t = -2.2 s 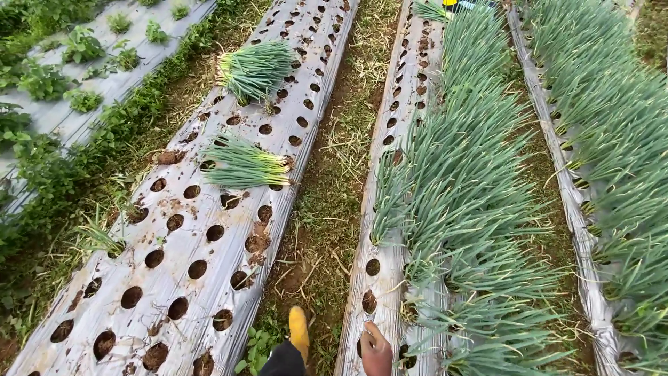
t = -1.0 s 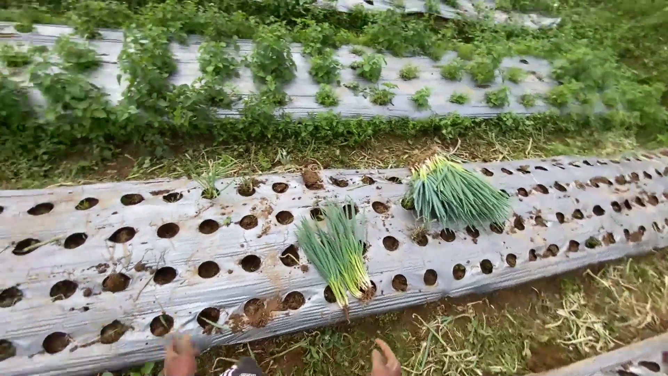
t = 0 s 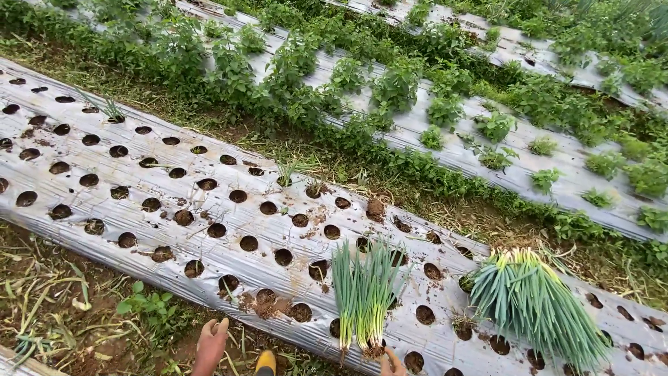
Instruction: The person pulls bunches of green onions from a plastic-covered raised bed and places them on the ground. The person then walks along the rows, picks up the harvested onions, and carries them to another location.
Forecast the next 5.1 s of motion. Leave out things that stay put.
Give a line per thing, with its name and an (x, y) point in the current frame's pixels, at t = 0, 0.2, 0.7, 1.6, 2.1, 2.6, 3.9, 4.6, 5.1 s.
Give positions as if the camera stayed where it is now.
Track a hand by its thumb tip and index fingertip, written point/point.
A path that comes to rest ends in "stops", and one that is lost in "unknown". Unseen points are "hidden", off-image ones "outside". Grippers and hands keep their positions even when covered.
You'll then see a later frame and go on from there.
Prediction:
left hand: (225, 320)/(214, 322) (253, 346)/(240, 353) (273, 375)/outside (290, 362)/(275, 366) (295, 360)/(283, 361) (308, 353)/(296, 348) (322, 368)/(322, 369) (333, 347)/(320, 340) (339, 353)/(316, 343)
right hand: (384, 358)/(386, 348) (411, 356)/(412, 349) (428, 356)/(427, 350) (410, 363)/(412, 355) (414, 352)/(416, 345) (413, 354)/(414, 346) (408, 361)/(408, 352) (403, 357)/(410, 347) (382, 350)/(398, 341)

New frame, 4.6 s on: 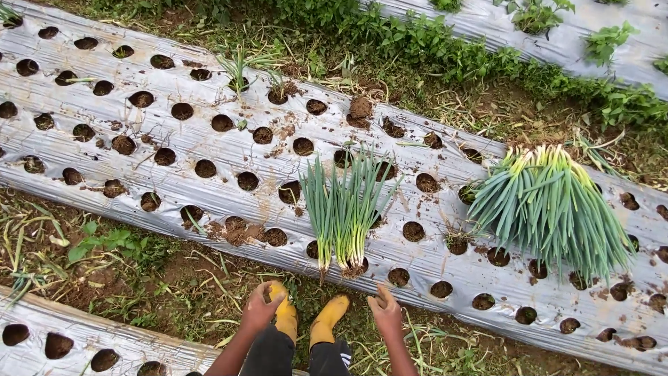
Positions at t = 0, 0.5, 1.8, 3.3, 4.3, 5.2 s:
small bunch of green onions: (343, 212) (343, 212) (342, 215) (277, 211) (150, 226) (177, 193)
left hand: (284, 294)/(274, 283) (311, 281)/(289, 270) (342, 245)/(323, 248) unknown
right hand: (368, 299)/(379, 284) (357, 276)/(378, 264) (348, 251)/(348, 251) (314, 307)/(321, 272) (325, 341)/(305, 305) (349, 338)/(304, 307)

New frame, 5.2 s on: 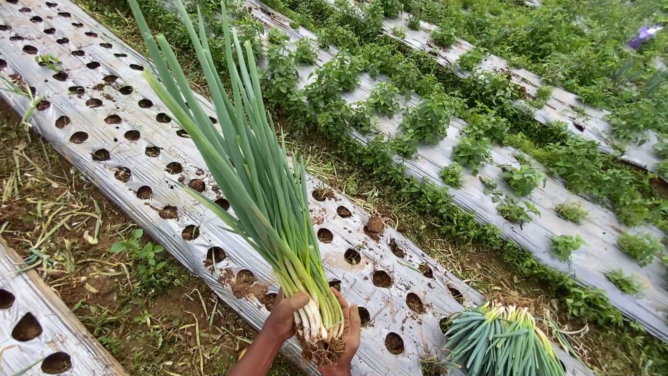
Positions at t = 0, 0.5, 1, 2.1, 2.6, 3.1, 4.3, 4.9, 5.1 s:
small bunch of green onions: (265, 209) (260, 207) (260, 204) (228, 218) (265, 226) (286, 237) (4, 256) outside outside
left hand: (308, 302)/(308, 295) (306, 300)/(280, 277) (303, 301)/(302, 291) (283, 293)/(288, 286) (291, 301)/(266, 277) (295, 318)/(265, 287) (55, 273)/(99, 258) (41, 212)/(79, 225) (13, 202)/(45, 219)
right hand: (356, 307)/(331, 286) (363, 310)/(336, 285) (354, 304)/(332, 283) (320, 293)/(309, 284) (260, 304)/(296, 268) (265, 308)/(294, 292) (51, 300)/(40, 247) (37, 241)/(30, 204) outside/(11, 195)

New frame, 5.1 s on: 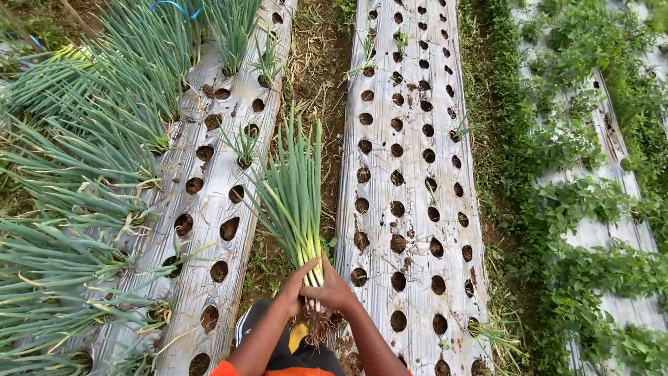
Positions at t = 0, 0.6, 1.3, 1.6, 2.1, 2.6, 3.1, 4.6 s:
small bunch of green onions: (300, 217) (289, 127) (331, 86) (329, 63) (328, 1) outside outside outside
left hand: (319, 260)/(316, 265) (306, 151)/(280, 165) (341, 92)/(335, 110) (337, 70)/(334, 87) (335, 5)/(326, 26) outside outside outside
right hand: (297, 289)/(323, 247) (287, 165)/(310, 160) (323, 101)/(340, 111) (323, 71)/(337, 83) (321, 7)/(336, 22) outside outside outside

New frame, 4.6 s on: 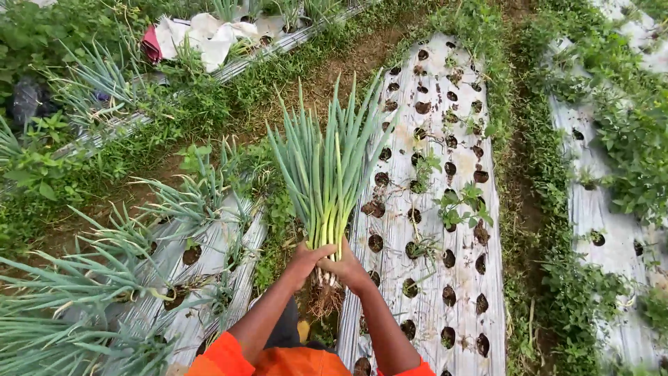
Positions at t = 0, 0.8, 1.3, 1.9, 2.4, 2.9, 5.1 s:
small bunch of green onions: (327, 193) (304, 47) (267, 7) outside outside (165, 4) outside
left hand: (335, 246)/(307, 240) (326, 78)/(304, 102) (301, 15)/(288, 46) (278, 3)/(276, 12) outside/(233, 14) outside/(201, 26) outside/(20, 149)
right hand: (313, 265)/(343, 235) (312, 73)/(327, 73) (299, 23)/(295, 20) outside outside outside (33, 118)/(28, 137)

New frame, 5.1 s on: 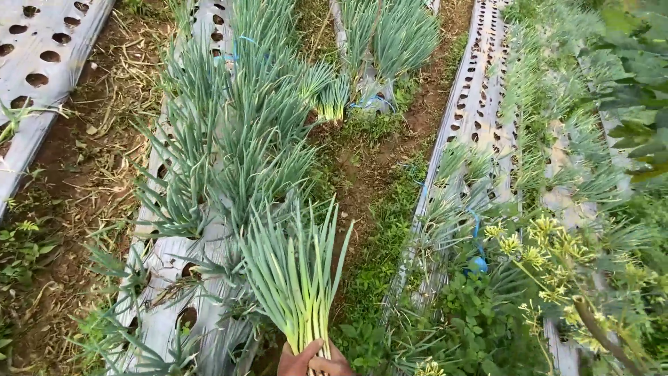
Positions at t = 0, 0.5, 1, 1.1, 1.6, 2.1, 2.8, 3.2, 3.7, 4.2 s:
small bunch of green onions: (300, 292) (348, 224) (372, 159) (374, 155) (380, 119) (381, 90) (356, 47) (355, 33) (342, 56) (339, 84)
left hand: (325, 330)/(298, 333) (365, 253)/(331, 255) (385, 172)/(356, 182) (387, 165)/(359, 178) (390, 123)/(378, 141) (386, 90)/(382, 102) (360, 53)/(358, 64) (362, 37)/(350, 50) (351, 61)/(335, 69) (346, 97)/(330, 96)
right hand: (285, 375)/(291, 350) (352, 270)/(353, 266) (376, 180)/(385, 192) (378, 175)/(388, 187) (384, 124)/(393, 124) (385, 87)/(387, 91) (361, 35)/(364, 46) (361, 41)/(362, 39) (348, 69)/(347, 62) (343, 99)/(344, 94)

